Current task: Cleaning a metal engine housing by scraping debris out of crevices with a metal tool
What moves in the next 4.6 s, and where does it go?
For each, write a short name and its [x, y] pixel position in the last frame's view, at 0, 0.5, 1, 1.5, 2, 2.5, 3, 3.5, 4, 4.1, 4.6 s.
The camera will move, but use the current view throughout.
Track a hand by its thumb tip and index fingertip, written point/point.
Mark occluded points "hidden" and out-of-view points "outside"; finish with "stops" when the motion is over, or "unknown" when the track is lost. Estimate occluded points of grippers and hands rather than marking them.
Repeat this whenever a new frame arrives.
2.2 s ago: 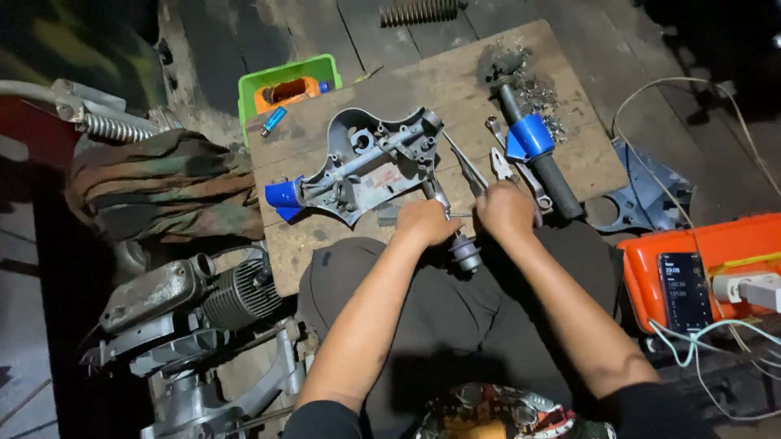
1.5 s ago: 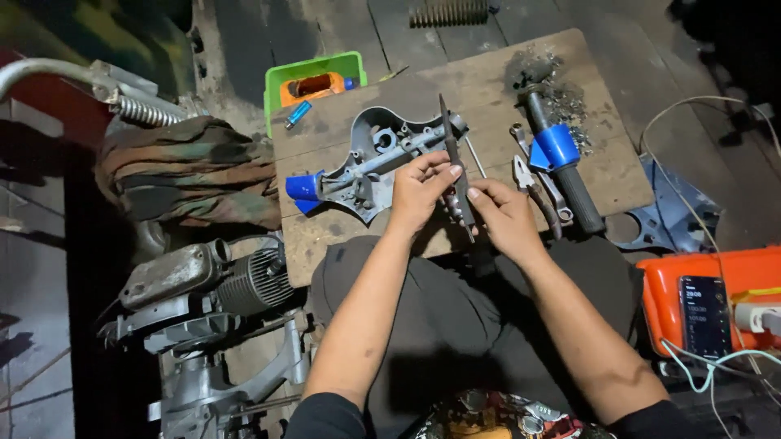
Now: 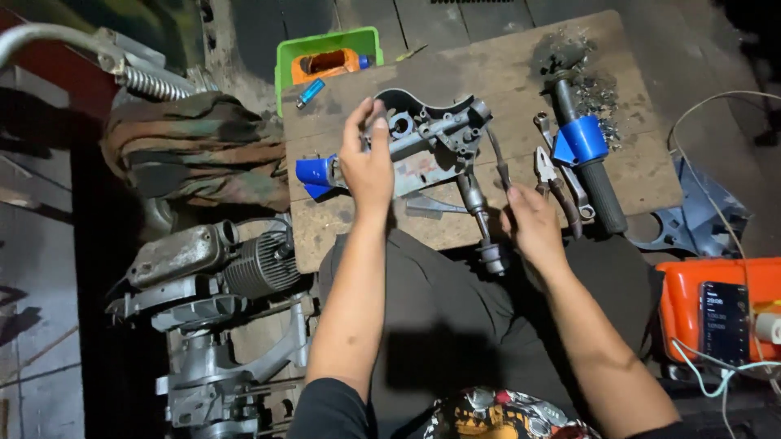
flat dark metal file: [503, 173] [499, 169] [473, 189] [469, 186] [464, 184] [498, 177] [486, 173] [477, 169] [472, 171] [474, 169] [483, 165]
left hand: [383, 122]/[371, 100] [452, 157]/[426, 96] [439, 189]/[449, 131] stops
right hand: [515, 190]/[501, 193] [507, 189]/[507, 168] [492, 208]/[481, 191] [481, 210]/[473, 187] [477, 208]/[469, 186] [479, 197]/[482, 188] [473, 169]/[478, 170] [463, 168]/[470, 169] [457, 168]/[463, 168] [462, 165]/[468, 166] [466, 159]/[471, 164]

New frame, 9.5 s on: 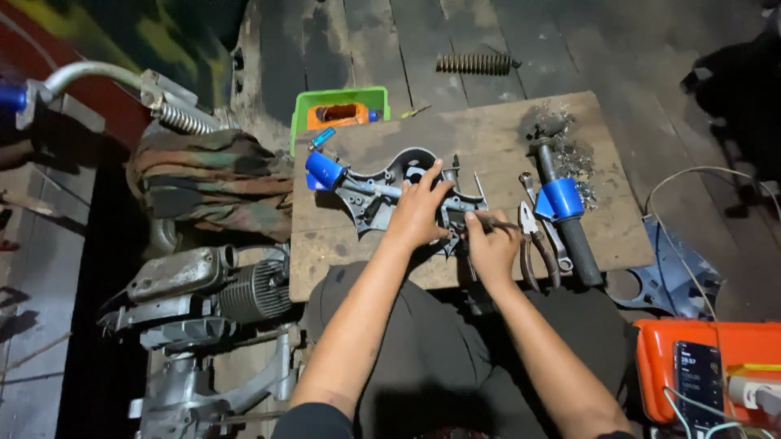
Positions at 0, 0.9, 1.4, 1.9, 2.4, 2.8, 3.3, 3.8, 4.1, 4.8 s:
flat dark metal file: [482, 221] [482, 224] [489, 222] [490, 211] [493, 197] [462, 233] [461, 235] [504, 219] [503, 217] [489, 204]
right hand: [466, 215]/[470, 219] [464, 219]/[468, 224] [478, 217]/[480, 222] [473, 204]/[477, 210] [475, 194]/[484, 198] [465, 238]/[459, 224] [458, 233]/[449, 227] [489, 212]/[497, 215] [492, 208]/[496, 215] [477, 197]/[484, 206]

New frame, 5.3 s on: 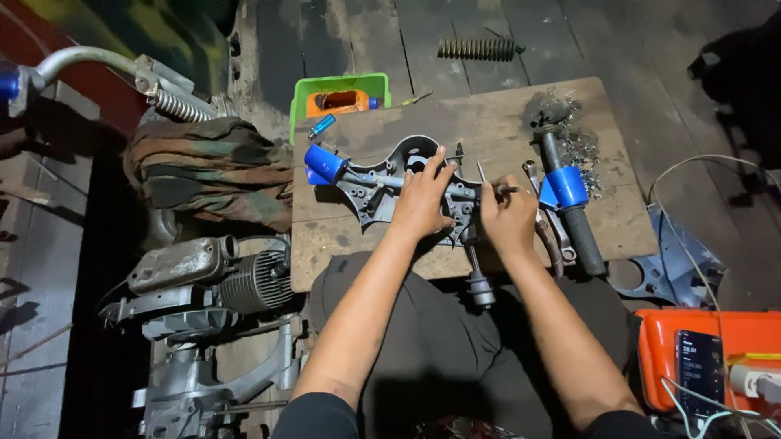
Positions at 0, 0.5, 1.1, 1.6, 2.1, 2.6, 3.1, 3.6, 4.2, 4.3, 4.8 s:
flat dark metal file: [498, 190] [502, 197] [506, 189] [506, 188] [501, 184] [507, 186] [507, 201] [509, 197] [489, 205] [487, 214] [495, 208]
right hand: [483, 186]/[490, 193] [487, 191]/[490, 199] [489, 188]/[496, 194] [495, 186]/[501, 193] [484, 184]/[495, 187] [491, 186]/[501, 192] [486, 194]/[493, 208] [499, 189]/[498, 202] [476, 198]/[483, 204] [473, 202]/[481, 207] [478, 199]/[485, 203]

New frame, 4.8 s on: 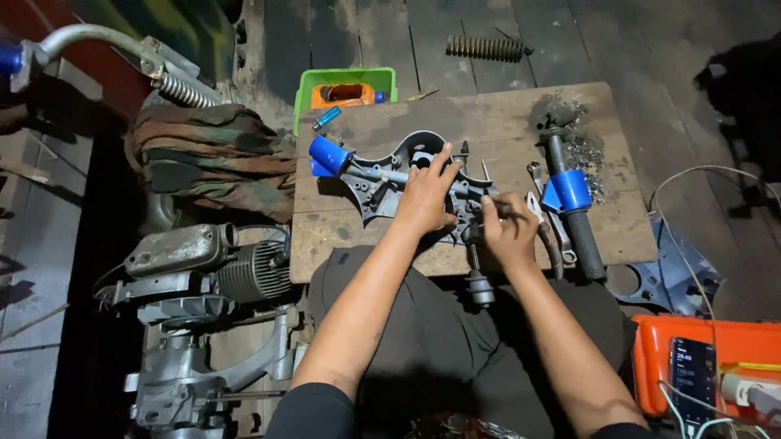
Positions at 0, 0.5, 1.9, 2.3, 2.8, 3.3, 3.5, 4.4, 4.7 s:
flat dark metal file: [500, 207] [505, 186] [502, 213] [500, 213] [498, 202] [510, 195] stops
right hand: [483, 198]/[491, 202] [494, 180]/[499, 190] [489, 200]/[495, 201] [485, 200]/[493, 204] [482, 198]/[483, 195] [497, 194]/[495, 198] [496, 186]/[498, 194] [500, 194]/[495, 193] [503, 189]/[502, 194]

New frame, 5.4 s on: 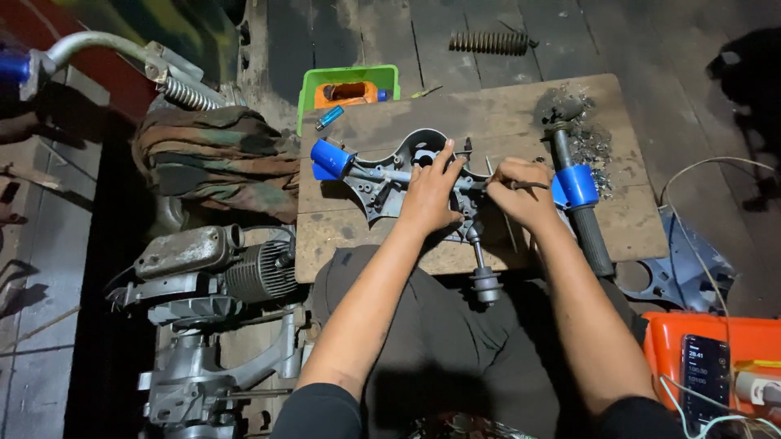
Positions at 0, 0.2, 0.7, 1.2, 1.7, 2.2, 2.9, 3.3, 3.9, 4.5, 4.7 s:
flat dark metal file: [510, 184] [508, 187] [508, 195] [511, 195] [504, 199] [508, 196] [507, 195] [519, 193] [503, 189] [527, 173] [531, 179]
right hand: [496, 183]/[498, 190] [495, 186]/[495, 193] [490, 191]/[492, 198] [494, 189]/[497, 198] [490, 192]/[493, 202] [491, 188]/[496, 201] [493, 188]/[496, 199] [501, 189]/[503, 196] [491, 186]/[492, 186] [515, 169]/[515, 171] [522, 177]/[527, 181]

